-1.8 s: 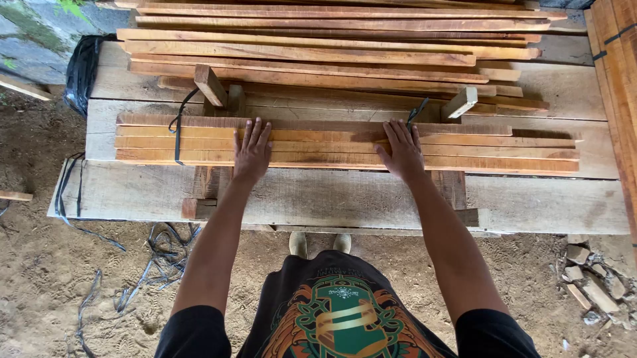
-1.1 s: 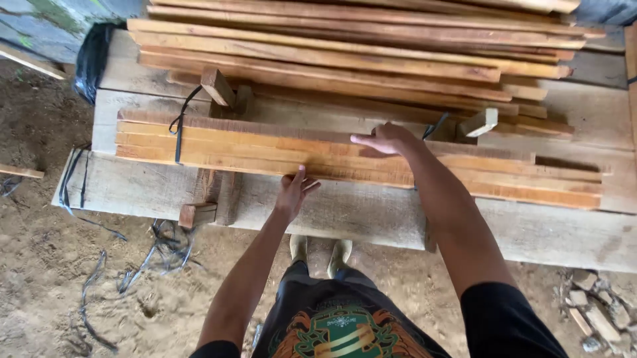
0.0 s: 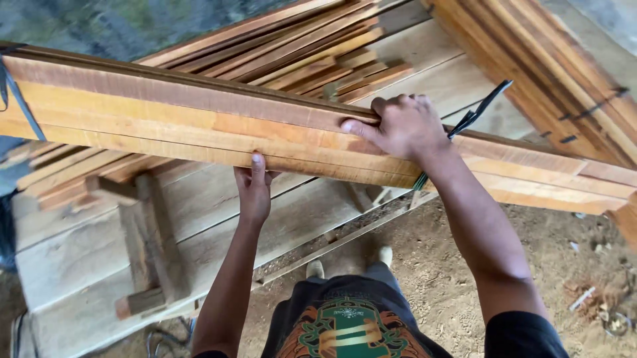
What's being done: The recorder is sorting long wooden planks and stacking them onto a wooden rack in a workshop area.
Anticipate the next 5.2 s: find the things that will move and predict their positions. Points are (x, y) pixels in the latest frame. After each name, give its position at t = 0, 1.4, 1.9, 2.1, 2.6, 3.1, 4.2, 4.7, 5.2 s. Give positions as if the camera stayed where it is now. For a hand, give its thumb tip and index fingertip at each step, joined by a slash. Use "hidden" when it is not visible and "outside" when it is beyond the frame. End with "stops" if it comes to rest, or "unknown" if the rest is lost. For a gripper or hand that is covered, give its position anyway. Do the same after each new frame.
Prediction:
tied bundle of wooden planks: (314, 134) (410, 77) (465, 68) (486, 49) (482, 51) (472, 59) (486, 73) (628, 26) (628, 26)
left hand: (256, 157)/(246, 142) (354, 54)/(346, 63) (400, 52)/(375, 34) (396, 57)/(365, 28) (395, 54)/(368, 31) (390, 47)/(370, 32) (398, 84)/(417, 68) (388, 112)/(395, 87) (336, 146)/(329, 123)
right hand: (347, 128)/(379, 125) (436, 76)/(443, 114) (442, 68)/(464, 70) (407, 101)/(448, 54) (403, 100)/(433, 52) (406, 97)/(435, 52) (417, 99)/(436, 66) (411, 108)/(424, 87) (380, 124)/(384, 99)

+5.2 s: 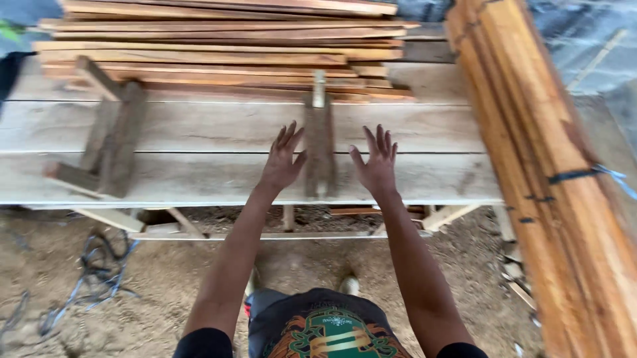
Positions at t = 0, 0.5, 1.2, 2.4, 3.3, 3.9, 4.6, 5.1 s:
left hand: (306, 153)/(306, 129) (186, 163)/(174, 141) (202, 153)/(197, 133) (203, 53)/(199, 41) (208, 38)/(203, 42) (209, 45)/(214, 33) (194, 52)/(191, 38) (220, 31)/(206, 8)
right hand: (350, 148)/(364, 126) (261, 149)/(271, 125) (287, 132)/(298, 119) (297, 49)/(299, 36) (297, 36)/(311, 39) (314, 38)/(312, 31) (301, 48)/(305, 38) (294, 20)/(305, 0)

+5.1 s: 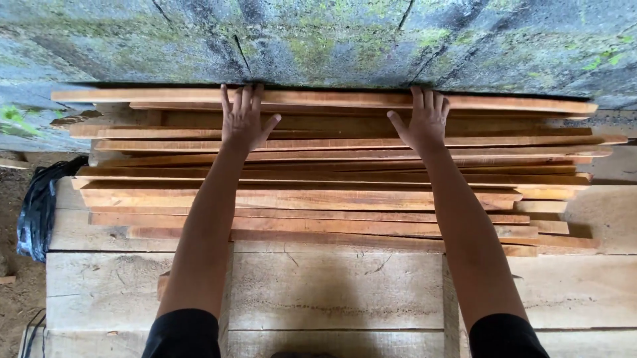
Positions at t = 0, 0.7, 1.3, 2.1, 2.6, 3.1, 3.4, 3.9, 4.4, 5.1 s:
long thin reddish plank: hidden hidden hidden hidden (343, 203) (343, 207) (349, 217) (364, 219) (352, 223) (364, 310)
pale plank with pointed end: (326, 98) (331, 107) (329, 114) (332, 136) (326, 185) (352, 186) (352, 186) (360, 217) (362, 302) (362, 302)
dark reddish-brown plank: hidden hidden (330, 123) (334, 166) (338, 271) (359, 321) stops
left hand: (278, 118)/(260, 87) (279, 115)/(256, 105) (280, 133)/(252, 111) (271, 166)/(253, 135) (270, 215)/(252, 175) (266, 218)/(256, 212) (254, 231)/(246, 222) (259, 176)/(256, 173) (266, 225)/(259, 213) (298, 317)/(272, 289)
right hand: (391, 113)/(413, 87) (383, 116)/(407, 101) (380, 134)/(408, 112) (389, 165)/(406, 138) (390, 221)/(411, 169) (423, 226)/(428, 213) (441, 239)/(450, 230) (459, 201)/(461, 200) (415, 228)/(425, 219) (439, 311)/(469, 289)

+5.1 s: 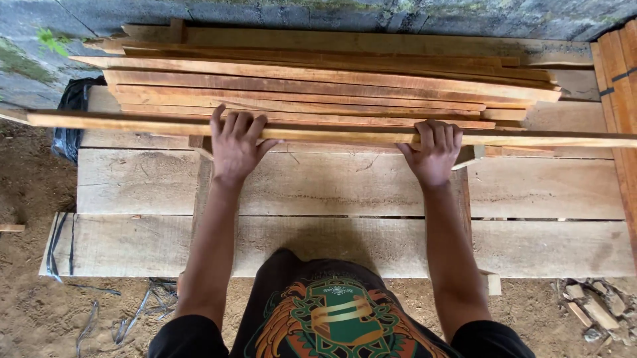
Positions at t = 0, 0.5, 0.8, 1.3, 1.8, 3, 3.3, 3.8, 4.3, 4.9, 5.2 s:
long thin reddish plank: (333, 134) (331, 161) (331, 164) (332, 163) (335, 162) (335, 172) (334, 173) (332, 183) (330, 195) (332, 198) (336, 193)
left hand: (284, 139)/(264, 118) (279, 163)/(263, 152) (280, 169)/(270, 151) (274, 162)/(268, 147) (269, 164)/(266, 151) (268, 169)/(266, 157) (269, 172)/(267, 163) (266, 178)/(266, 171) (265, 192)/(266, 186) (268, 196)/(266, 192) (272, 193)/(270, 186)
right hand: (393, 142)/(416, 125) (379, 171)/(396, 157) (374, 175)/(390, 158) (379, 168)/(386, 150) (382, 168)/(388, 152) (386, 174)/(389, 162) (385, 177)/(391, 164) (386, 183)/(390, 170) (387, 195)/(393, 191) (387, 200)/(392, 190) (390, 199)/(395, 190)

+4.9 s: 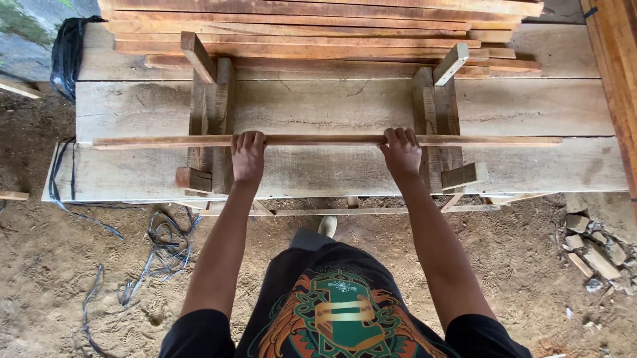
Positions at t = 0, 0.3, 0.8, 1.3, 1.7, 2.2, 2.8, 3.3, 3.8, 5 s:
long thin reddish plank: (327, 140) (331, 136) (332, 155) (335, 154) (334, 162) stops
shorter orange plank: hidden hidden hidden hidden hidden (305, 58) (309, 62) (311, 52) (307, 52) (322, 100)
left hand: (265, 145)/(263, 139) (269, 142)/(267, 134) (267, 161)/(269, 149) (274, 156)/(272, 146) (280, 144)/(270, 149) (268, 94)/(263, 94) (262, 71)/(257, 49) (255, 60)/(248, 43) (252, 64)/(241, 44) (281, 93)/(274, 87)
right hand: (382, 148)/(387, 136) (385, 147)/(390, 137) (382, 161)/(391, 148) (389, 141)/(392, 150) (388, 138)/(396, 146) (386, 87)/(387, 83) (370, 69)/(378, 58) (381, 46)/(394, 35) (405, 55)/(419, 35) (391, 99)/(394, 96)

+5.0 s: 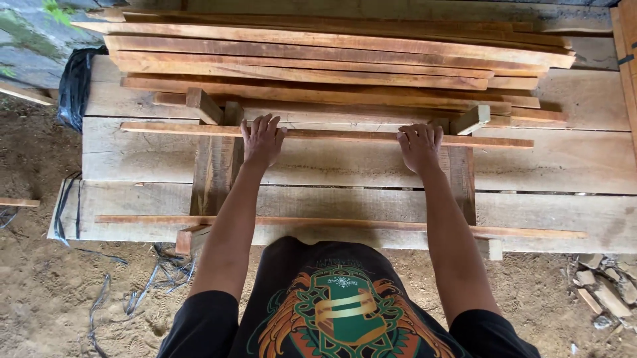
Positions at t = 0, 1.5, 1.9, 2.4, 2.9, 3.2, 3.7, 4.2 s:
shorter orange plank: (326, 134) (329, 156) (327, 151) (321, 152) (322, 160) (320, 166) (321, 181) (320, 189)
left hand: (284, 128)/(277, 119) (271, 164)/(274, 156) (277, 172)/(276, 154) (276, 159)/(278, 145) (280, 160)/(274, 156) (281, 169)/(274, 159) (284, 171)/(276, 172) (276, 168)/(273, 183)
right hand: (398, 135)/(402, 130) (402, 162)/(407, 155) (393, 159)/(398, 148) (402, 159)/(402, 153) (390, 167)/(399, 154) (386, 177)/(394, 165) (384, 171)/(393, 176) (388, 173)/(396, 185)

